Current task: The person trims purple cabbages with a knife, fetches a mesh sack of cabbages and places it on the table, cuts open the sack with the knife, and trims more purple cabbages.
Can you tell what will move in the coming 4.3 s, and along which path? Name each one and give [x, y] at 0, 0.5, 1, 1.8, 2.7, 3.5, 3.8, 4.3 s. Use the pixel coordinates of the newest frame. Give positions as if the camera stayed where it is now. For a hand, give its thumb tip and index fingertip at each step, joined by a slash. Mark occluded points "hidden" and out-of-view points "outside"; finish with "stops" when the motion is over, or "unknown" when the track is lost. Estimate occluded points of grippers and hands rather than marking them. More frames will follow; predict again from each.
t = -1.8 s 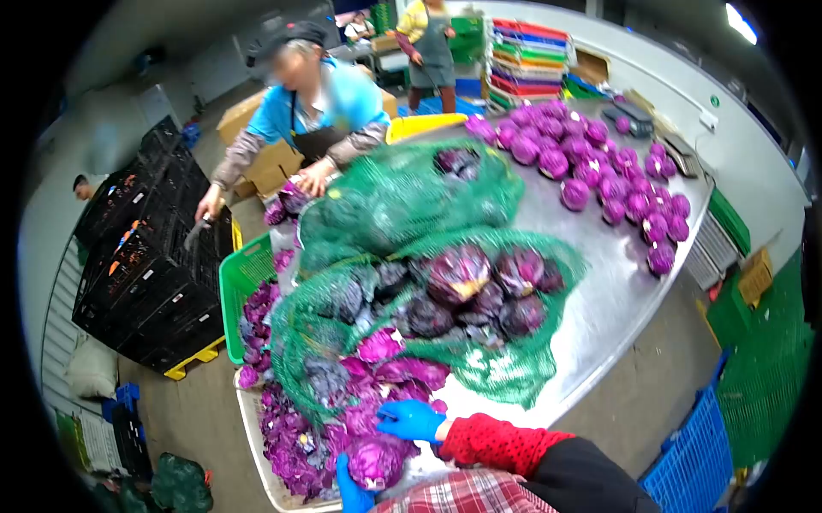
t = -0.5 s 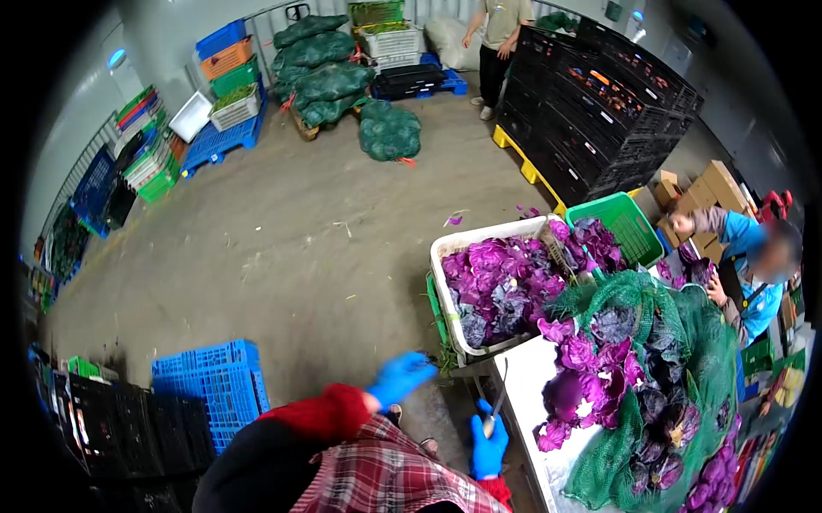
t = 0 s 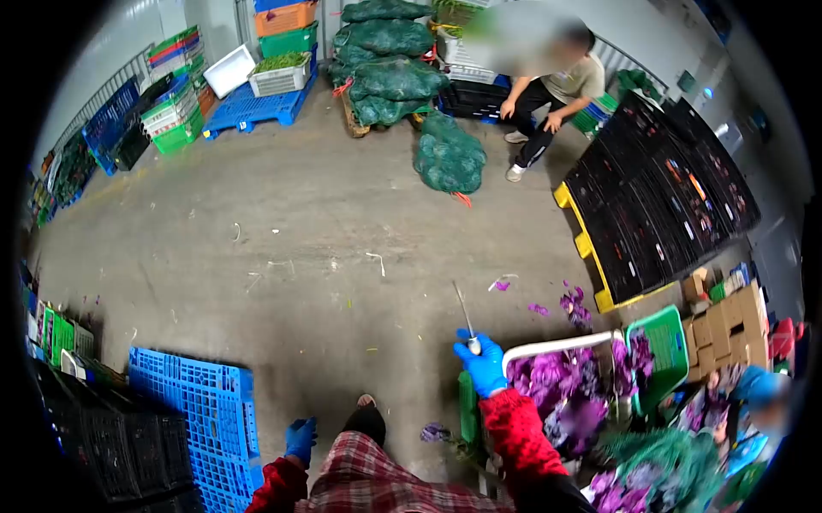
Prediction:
curved knife with wooden handle: [467, 323] [485, 267] [472, 203] hidden [426, 155] hidden hidden hidden
full green mesh sack of cabbages: [450, 156] [450, 156] [450, 156] [448, 166] [448, 138] [476, 150] [422, 231] [325, 455]
left hand: [313, 419]/[314, 425] [378, 172]/[379, 175] [412, 110]/[405, 114] [466, 138]/[461, 135] [460, 104]/[458, 105] [534, 100]/[530, 103] [535, 168]/[534, 176] [391, 498]/[412, 474]
right hand: [456, 348]/[461, 335] [471, 249]/[469, 257] [457, 181]/[458, 187] [466, 188]/[461, 188] [433, 145]/[430, 141] [365, 102]/[364, 116] [325, 154]/[326, 171] [232, 456]/[245, 465]

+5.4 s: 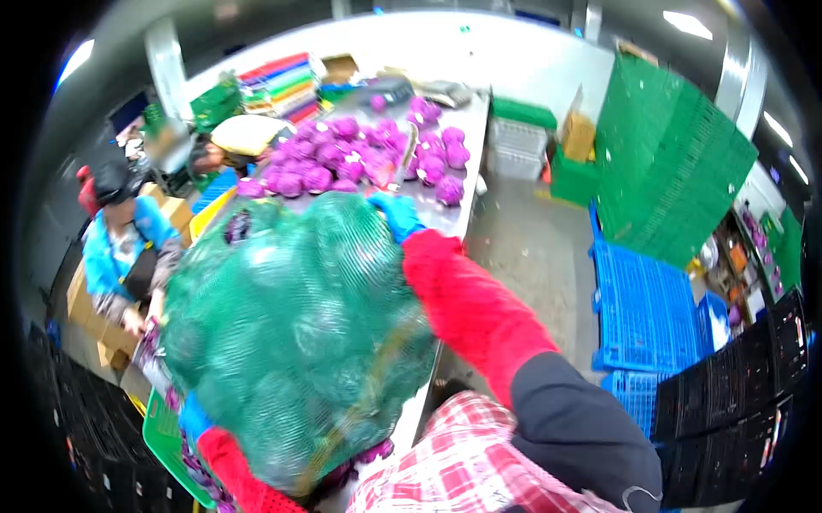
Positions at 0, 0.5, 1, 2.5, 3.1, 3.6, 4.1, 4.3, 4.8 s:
curved knife with wooden handle: hidden [375, 244] [392, 264] [392, 264] [398, 251] hidden hidden hidden [287, 342]
full green mesh sack of cabbages: [302, 331] [276, 364] [315, 305] [313, 340] [296, 361] [299, 361] [296, 349] [277, 352] [269, 328]
left hand: [171, 395]/[177, 401] [175, 380]/[175, 394] [368, 268]/[345, 268] [362, 286]/[351, 279] [386, 317]/[357, 314] [359, 390]/[310, 402] [335, 349]/[297, 361] [333, 369]/[295, 374] [307, 428]/[277, 456]
right hand: [376, 197]/[377, 204] [390, 242]/[396, 242] [460, 276]/[460, 272] [492, 288]/[490, 291] [396, 254]/[401, 257] [423, 274]/[414, 281] [394, 241]/[392, 250] [405, 226]/[403, 236] [303, 361]/[298, 353]

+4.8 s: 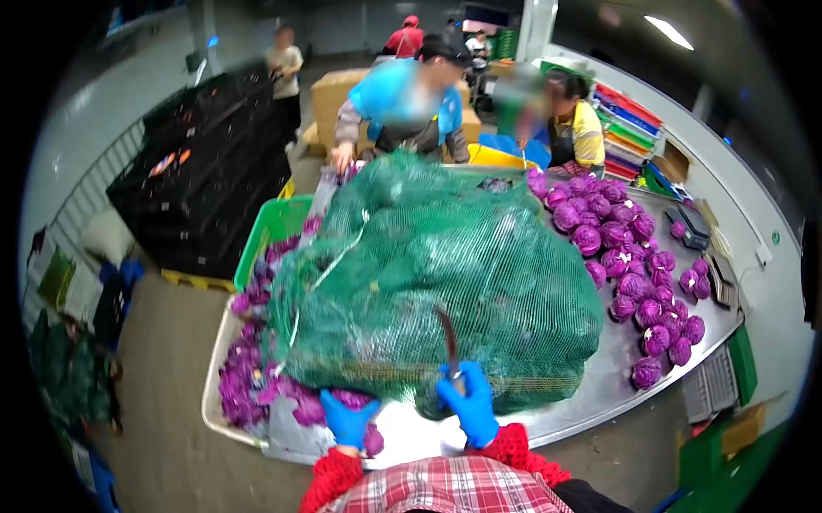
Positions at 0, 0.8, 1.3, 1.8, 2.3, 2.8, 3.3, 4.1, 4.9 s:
purple cabbage: [349, 399] [485, 370] [528, 357] [539, 340] [573, 311] [587, 307] [580, 324] [584, 351] [501, 443]
curved knife with wooden handle: [452, 355] [543, 326] [592, 315] [617, 304] [624, 288] [635, 291] [624, 290] [615, 322] [512, 389]
left hand: [376, 403]/[331, 388] [439, 363]/[460, 346] [498, 361]/[505, 340] [509, 340]/[531, 316] [536, 315]/[548, 300] [561, 303]/[558, 296] [555, 313]/[553, 301] [581, 368]/[549, 333] [520, 480]/[479, 419]
right hand: [447, 384]/[451, 374] [520, 365]/[510, 337] [583, 338]/[570, 315] [609, 326]/[603, 297] [615, 300]/[600, 285] [619, 299]/[607, 283] [609, 302]/[591, 296] [613, 350]/[585, 315] [525, 428]/[504, 407]

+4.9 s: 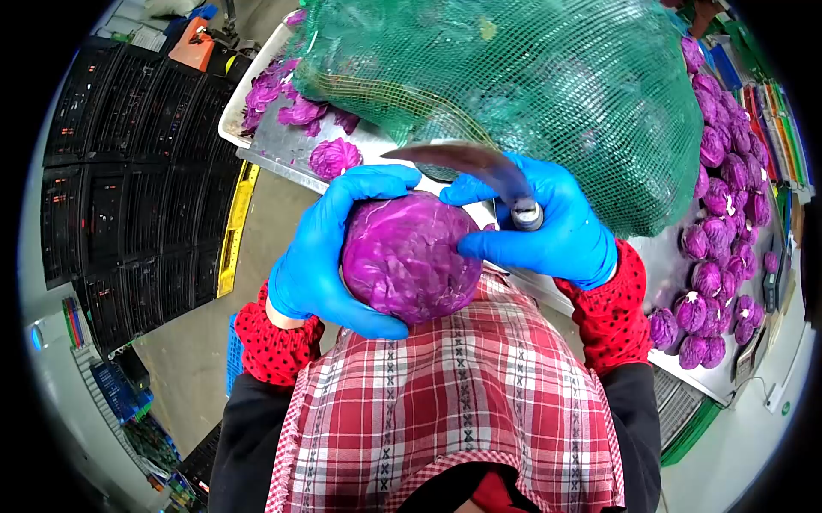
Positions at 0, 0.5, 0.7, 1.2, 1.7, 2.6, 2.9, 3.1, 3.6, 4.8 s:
purple cabbage: [411, 256] [331, 251] [296, 237] [257, 149] [255, 129] [296, 115] [280, 117] [272, 110] [244, 121] [260, 131]
curved knife with wooden handle: [498, 182] [369, 67] [331, 119] [302, 85] [269, 103] [327, 96] [327, 90] [314, 72] [293, 69] [305, 91]
left hand: [400, 336]/[406, 190] [348, 320]/[310, 186] [332, 311]/[263, 188] [264, 186]/[234, 131] [269, 150]/[238, 116] [298, 129]/[280, 102] [256, 114]/[277, 105] [245, 118]/[286, 105] [273, 139]/[273, 120] [227, 132]/[256, 111]
right hand: [467, 260]/[457, 199] [333, 137]/[334, 111] [323, 169]/[321, 150] [282, 139]/[278, 108] [264, 115]/[271, 109] [318, 114]/[325, 105] [308, 110]/[314, 95] [285, 109]/[300, 82] [260, 121]/[263, 81] [274, 134]/[282, 95]

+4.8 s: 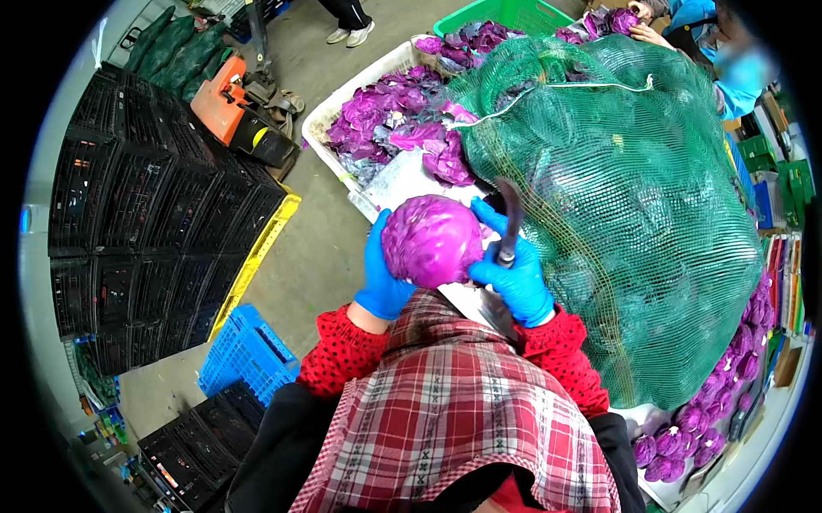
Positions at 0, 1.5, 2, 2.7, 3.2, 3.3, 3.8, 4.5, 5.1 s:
purple cabbage: [432, 241] [437, 205] [429, 212] [437, 210] [435, 207] [426, 208] [435, 209] [446, 211] [451, 213]
curved knife with wooden handle: [509, 233] [463, 162] [499, 220] [454, 169] [469, 168] [472, 194] [481, 236] [491, 236] [499, 236]
left hand: [379, 212]/[420, 199] [443, 219]/[423, 187] [442, 222]/[401, 178] [447, 234]/[420, 178] [438, 232]/[417, 170] [434, 231]/[413, 170] [449, 236]/[434, 173] [456, 238]/[441, 181] [459, 241]/[444, 182]
right hand: [462, 268]/[470, 211] [460, 176]/[469, 189] [489, 231]/[499, 230] [458, 187]/[470, 196] [457, 191]/[468, 192] [467, 209]/[474, 212] [488, 242]/[496, 251] [501, 238]/[510, 254] [502, 241]/[512, 254]

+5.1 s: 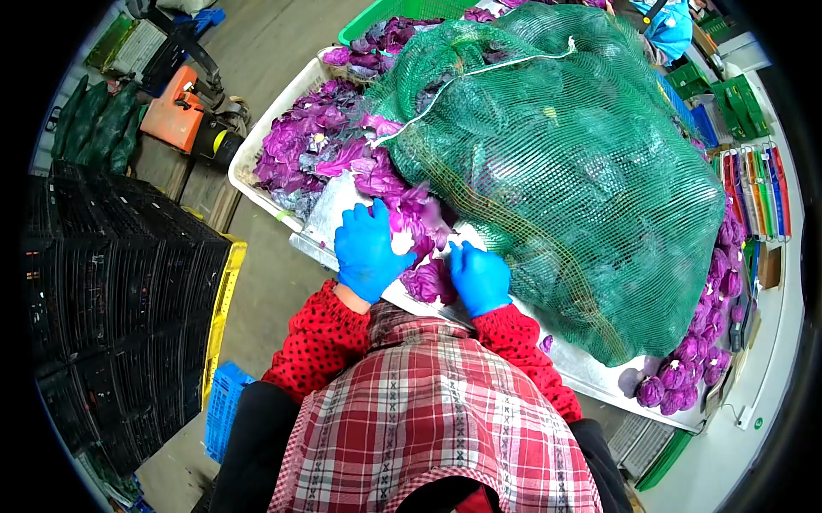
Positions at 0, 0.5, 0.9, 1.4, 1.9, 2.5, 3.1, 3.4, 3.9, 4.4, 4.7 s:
purple cabbage: [396, 231] [399, 245] [383, 254] [315, 137] [345, 107] [381, 136] [427, 181] [438, 165] [363, 210] [362, 218] [354, 240]
curved knife with wooden handle: [450, 240] [442, 218] [433, 193] [415, 145] [425, 119] [492, 145] [546, 207] [544, 162] [481, 211] [491, 210] [442, 233]
left hand: [411, 257]/[381, 202] [401, 280]/[376, 220] [379, 311]/[340, 222] [306, 176]/[272, 106] [305, 137]/[294, 76] [305, 141]/[341, 100] [338, 132]/[418, 133] [428, 214]/[382, 99] [370, 258]/[330, 169] [303, 220]/[351, 189] [309, 236]/[343, 209]
right hand: [454, 244]/[467, 253] [407, 237]/[424, 200] [426, 177]/[438, 172] [371, 201]/[383, 139] [364, 169]/[440, 82] [414, 193]/[435, 119] [494, 202]/[505, 166] [467, 236]/[500, 141] [418, 257]/[438, 184] [426, 253]/[442, 190] [418, 253]/[423, 197]

